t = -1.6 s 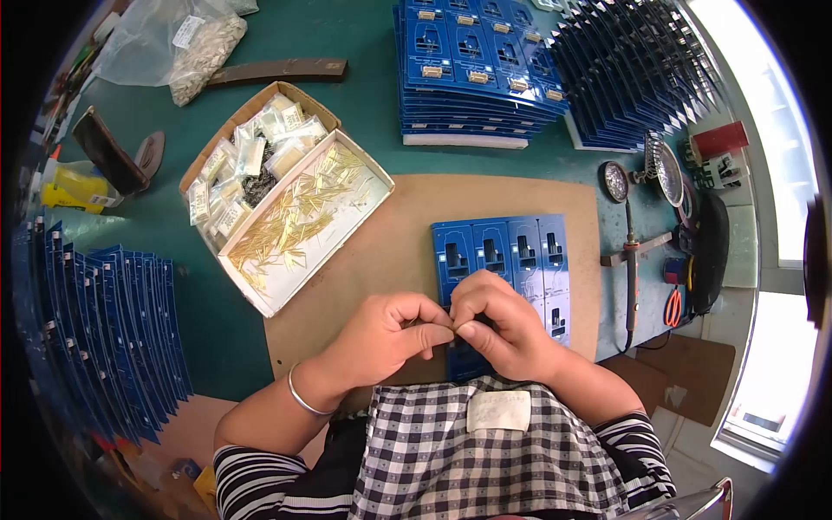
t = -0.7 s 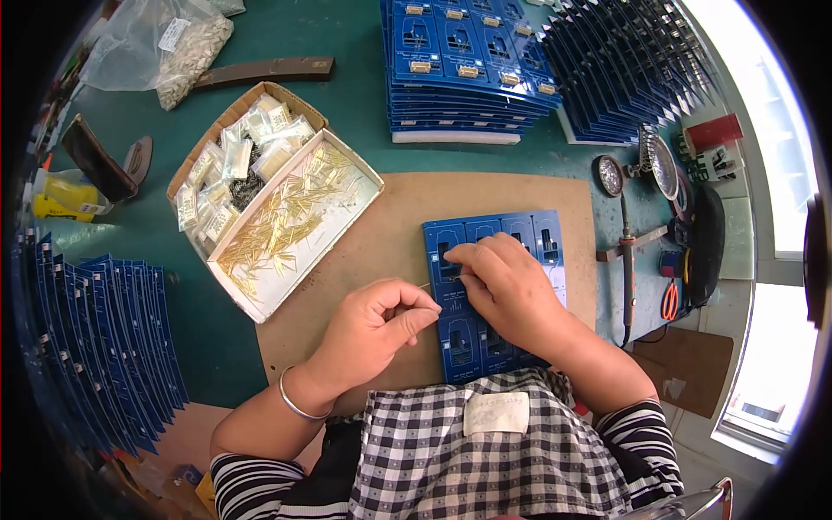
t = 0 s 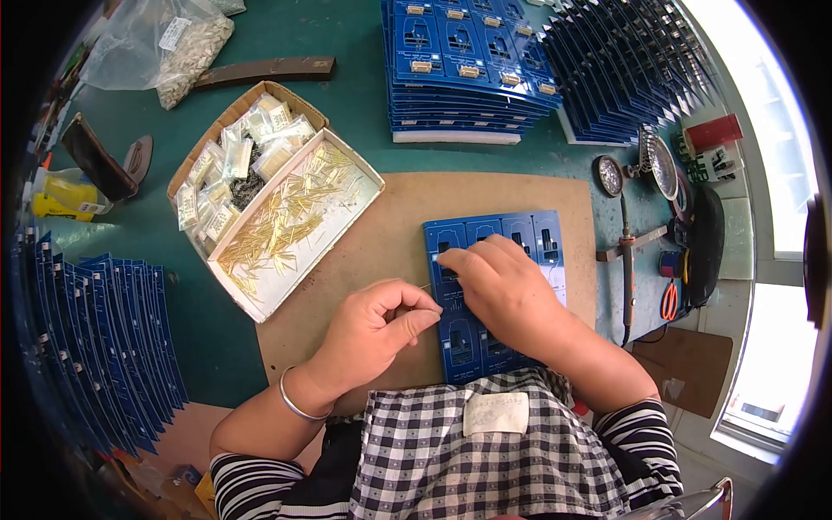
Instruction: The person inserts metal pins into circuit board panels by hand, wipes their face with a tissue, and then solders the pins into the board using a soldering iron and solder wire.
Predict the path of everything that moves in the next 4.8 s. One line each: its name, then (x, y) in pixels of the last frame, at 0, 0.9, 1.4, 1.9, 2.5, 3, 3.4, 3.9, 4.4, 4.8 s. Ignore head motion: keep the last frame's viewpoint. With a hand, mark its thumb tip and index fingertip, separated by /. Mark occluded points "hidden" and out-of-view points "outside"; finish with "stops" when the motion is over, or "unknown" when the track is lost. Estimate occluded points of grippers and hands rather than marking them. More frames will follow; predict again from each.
thin gold metal pin: hidden (458, 265) (497, 263) (488, 262) (491, 261) (485, 275) hidden hidden hidden hidden
left hand: (433, 315)/(434, 314) (435, 319)/(434, 315) (435, 316)/(436, 315) (434, 317)/(435, 314) (434, 318)/(435, 315) (435, 319)/(437, 314) (443, 324)/(446, 319) (454, 380)/(457, 370) (447, 335)/(452, 329) (441, 321)/(448, 308)
right hand: (470, 285)/(447, 258) (466, 268)/(466, 251) (509, 268)/(514, 250) (501, 273)/(498, 260) (500, 266)/(502, 255) (500, 277)/(496, 265) (508, 290)/(505, 271) (459, 376)/(465, 364) (520, 284)/(524, 286) (533, 268)/(521, 269)

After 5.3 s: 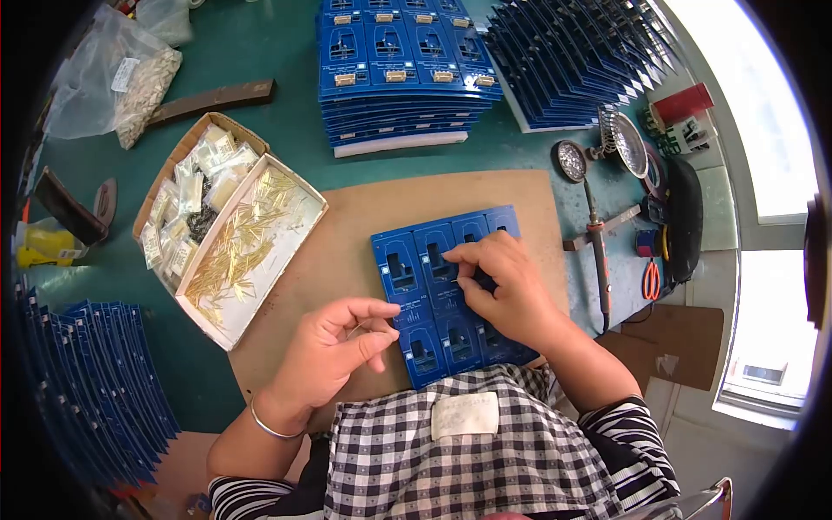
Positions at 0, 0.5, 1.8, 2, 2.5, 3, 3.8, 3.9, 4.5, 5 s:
small bunch of gold metal pins: (390, 330) (381, 323) (383, 334) (397, 339) (417, 323) (406, 332) (392, 308) (392, 307) (408, 298) (405, 297)
thin gold metal pin: hidden hidden hidden (407, 337) (426, 321) (465, 250) (444, 252) (443, 252) hidden hidden
thin gold metal pin: hidden hidden hidden hidden hidden hidden hidden hidden (417, 286) (446, 255)
left hand: (387, 336)/(390, 322) (377, 325)/(378, 316) (384, 343)/(386, 336) (392, 341)/(393, 333) (419, 333)/(415, 323) (401, 336)/(402, 321) (385, 312)/(385, 301) (386, 308)/(386, 299) (397, 303)/(397, 298) (393, 302)/(395, 297)
right hand: (468, 283)/(452, 259) (460, 281)/(437, 263) (431, 340)/(434, 320) (417, 344)/(425, 333) (427, 328)/(434, 322) (476, 254)/(482, 250) (459, 255)/(463, 251) (457, 256)/(461, 251) (430, 290)/(435, 283) (459, 261)/(462, 254)

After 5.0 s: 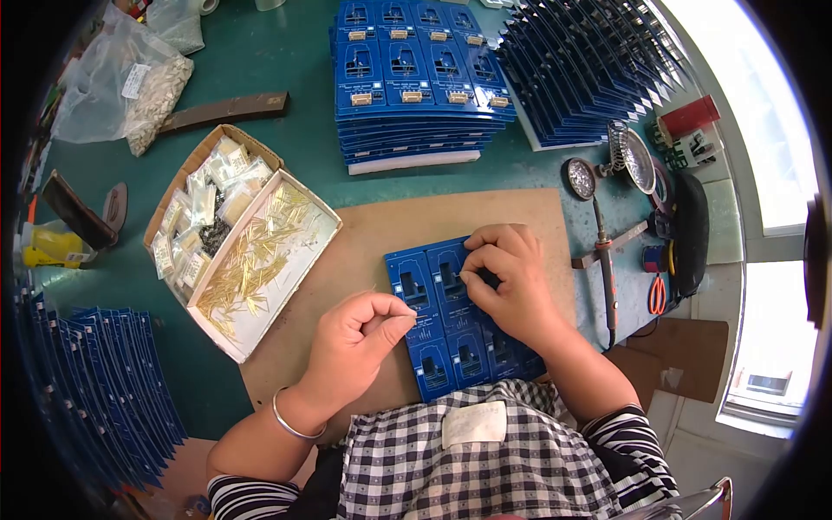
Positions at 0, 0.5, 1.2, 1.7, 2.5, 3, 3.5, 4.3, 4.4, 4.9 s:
small bunch of gold metal pins: (419, 316) (423, 317) (413, 335) (407, 318) (403, 316) (405, 311) (411, 326) (436, 345) hidden hidden
thin gold metal pin: hidden hidden hidden hidden hidden hidden hidden (442, 342) (479, 297) (496, 263)
left hand: (407, 320)/(409, 315) (408, 322)/(409, 316) (410, 332)/(410, 326) (399, 319)/(402, 307) (401, 320)/(408, 300) (396, 317)/(397, 307) (402, 332)/(396, 320) (428, 355)/(429, 338) (422, 353)/(427, 316) (388, 326)/(359, 254)
right hand: (471, 279)/(474, 274) (462, 281)/(463, 279) (476, 282)/(471, 282) (471, 271)/(449, 250) (468, 288)/(457, 271) (469, 298)/(461, 272) (481, 293)/(488, 256) (451, 343)/(452, 338) (491, 297)/(493, 293) (504, 266)/(511, 260)

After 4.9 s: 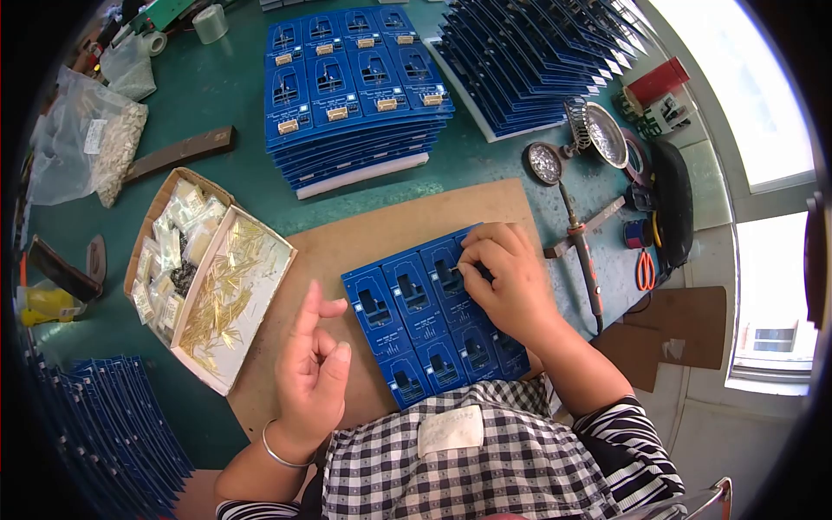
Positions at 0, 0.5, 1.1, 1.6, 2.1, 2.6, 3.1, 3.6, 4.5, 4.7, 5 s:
left hand: (346, 348)/(309, 280) (343, 346)/(317, 285) (344, 344)/(320, 284) (240, 339)/(240, 312) (225, 325)/(218, 302) (224, 297)/(222, 295) (217, 289)/(216, 281) (197, 308)/(194, 291) (423, 359)/(424, 319) (427, 358)/(432, 320) (422, 363)/(428, 336)
right hand: (465, 270)/(471, 263) (465, 272)/(468, 264) (461, 273)/(462, 264) (463, 284)/(453, 260) (460, 306)/(459, 264) (475, 289)/(470, 262) unknown

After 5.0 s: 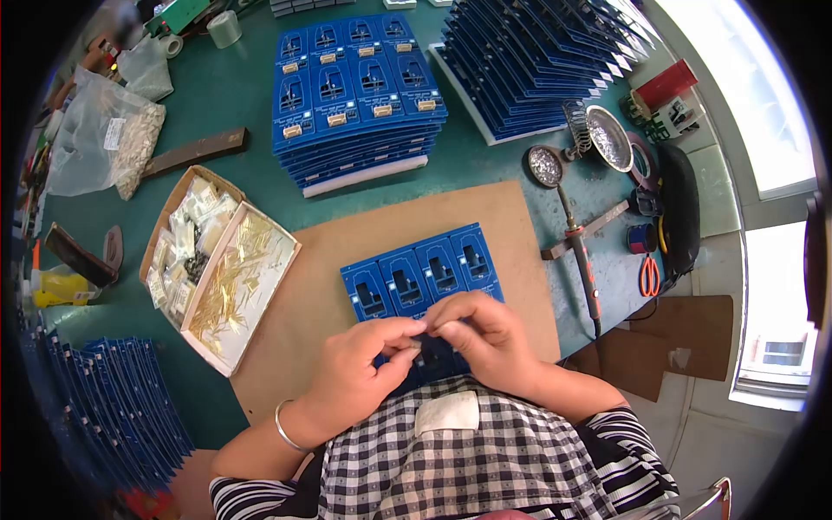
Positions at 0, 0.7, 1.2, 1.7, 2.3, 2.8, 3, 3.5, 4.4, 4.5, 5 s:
small bunch of gold metal pins: (416, 339) (383, 315) (388, 314) (385, 313) (391, 318) (397, 322) (396, 320) (396, 313) hidden hidden hidden
left hand: (411, 354)/(416, 327) (379, 319)/(381, 307) (385, 318)/(390, 302) (384, 320)/(388, 303) (405, 344)/(412, 313) (390, 329)/(394, 318) (388, 325)/(390, 315) (387, 324)/(391, 307) (387, 319)/(389, 315) (391, 329)/(393, 321) (421, 371)/(407, 366)
right hand: (437, 329)/(434, 326) (491, 253)/(479, 234) (484, 263)/(464, 239) (490, 258)/(482, 247) (432, 354)/(422, 330) (494, 256)/(496, 250) (488, 256)/(490, 251) (487, 264)/(482, 254) (489, 266)/(486, 246) (488, 270)/(487, 248) (433, 369)/(423, 356)

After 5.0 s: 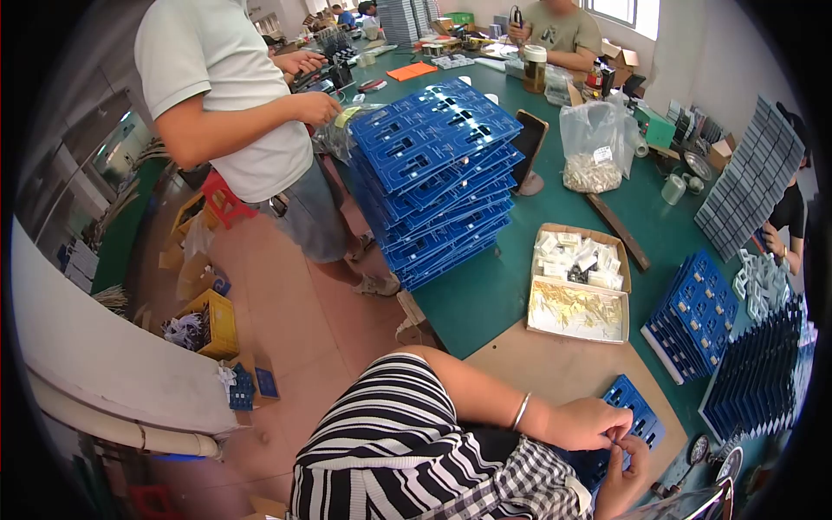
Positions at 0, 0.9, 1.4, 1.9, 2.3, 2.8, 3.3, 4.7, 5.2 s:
left hand: (608, 444)/(614, 433) (605, 440)/(615, 433) (606, 430)/(611, 427) (610, 424)/(612, 422) (609, 421)/(612, 418) (605, 422)/(612, 419) (604, 422)/(615, 411) (608, 419)/(611, 416) (614, 418)/(615, 416)
right hand: (618, 447)/(621, 438) (618, 451)/(621, 450) (647, 452)/(647, 456) (666, 459)/(661, 463) (649, 457)/(652, 456) (644, 456)/(650, 455) (643, 457)/(650, 451) (643, 457)/(649, 456) (646, 454)/(654, 447)

